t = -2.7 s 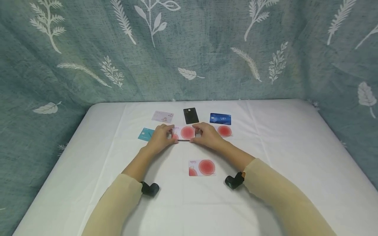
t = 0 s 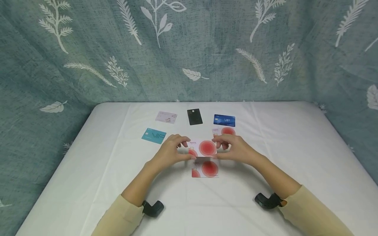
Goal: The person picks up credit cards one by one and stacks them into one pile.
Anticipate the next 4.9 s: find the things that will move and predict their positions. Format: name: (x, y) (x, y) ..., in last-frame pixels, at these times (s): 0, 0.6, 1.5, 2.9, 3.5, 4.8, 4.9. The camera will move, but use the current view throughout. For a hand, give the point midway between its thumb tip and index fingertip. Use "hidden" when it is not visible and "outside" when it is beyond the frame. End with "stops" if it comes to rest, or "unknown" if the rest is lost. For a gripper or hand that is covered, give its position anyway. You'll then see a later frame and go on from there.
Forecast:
white card with red circles: (203, 149) (203, 153) (204, 160) (205, 165) (205, 168) stops
left hand: (197, 149) (197, 153) (198, 160) (198, 165) stops
right hand: (217, 148) (219, 153) (219, 160) (218, 166) (218, 168) stops

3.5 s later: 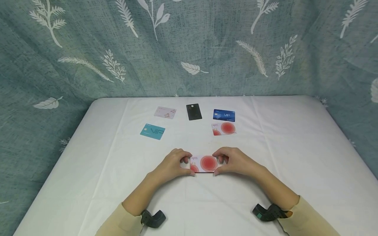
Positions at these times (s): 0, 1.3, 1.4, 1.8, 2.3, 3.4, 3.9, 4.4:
left hand: (197, 164) (198, 163) (198, 163) (198, 163) (199, 157) (208, 140) (215, 133) (219, 127)
right hand: (217, 164) (219, 165) (219, 165) (218, 165) (219, 157) (228, 137) (233, 129) (234, 128)

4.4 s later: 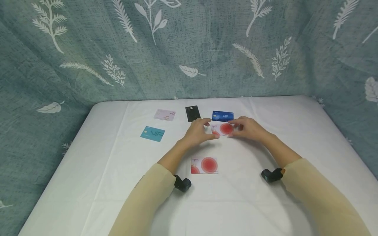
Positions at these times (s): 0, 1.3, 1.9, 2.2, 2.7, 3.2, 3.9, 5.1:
white card with red circles: (223, 130) (223, 130) (223, 131) (223, 131) (223, 131) (221, 132) (219, 137) (210, 141)
left hand: (218, 128) (217, 130) (217, 130) (217, 130) (217, 130) (217, 132) (214, 137) (205, 141)
right hand: (232, 129) (235, 130) (236, 130) (236, 130) (234, 131) (233, 132) (230, 138) (224, 142)

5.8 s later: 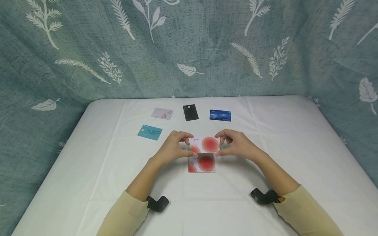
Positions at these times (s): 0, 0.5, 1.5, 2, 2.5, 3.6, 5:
white card with red circles: (204, 145) (203, 150) (201, 158) (202, 161) stops
left hand: (199, 145) (196, 150) (195, 158) (196, 161) (195, 161) (196, 162) (196, 157)
right hand: (219, 146) (218, 151) (215, 158) (216, 161) (215, 162) (216, 164) (217, 157)

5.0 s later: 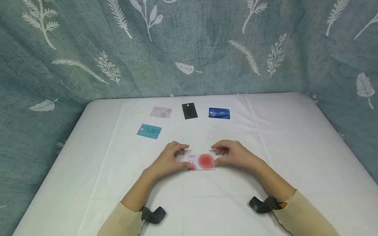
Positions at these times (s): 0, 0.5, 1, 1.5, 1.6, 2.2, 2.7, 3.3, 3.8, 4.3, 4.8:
left hand: (195, 155) (199, 141) (206, 130) (212, 118) (213, 117) (217, 116) (214, 116) stops
right hand: (217, 155) (218, 141) (221, 128) (225, 119) (226, 117) (229, 114) (227, 115) (228, 117) stops

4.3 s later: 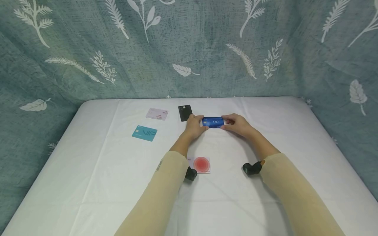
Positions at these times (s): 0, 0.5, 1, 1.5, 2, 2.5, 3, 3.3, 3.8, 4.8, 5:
dark blue VIP card: (213, 123) (213, 122) (213, 123) (212, 125) (211, 127) (210, 130) (208, 131) (206, 134) (203, 137) (199, 144) (199, 146)
left hand: (210, 121) (209, 121) (209, 121) (209, 123) (208, 127) (206, 130) (204, 132) (201, 134) (197, 138) (194, 145) (193, 146)
right hand: (225, 121) (225, 122) (224, 123) (222, 125) (223, 128) (221, 130) (220, 132) (218, 134) (214, 138) (213, 145) (213, 147)

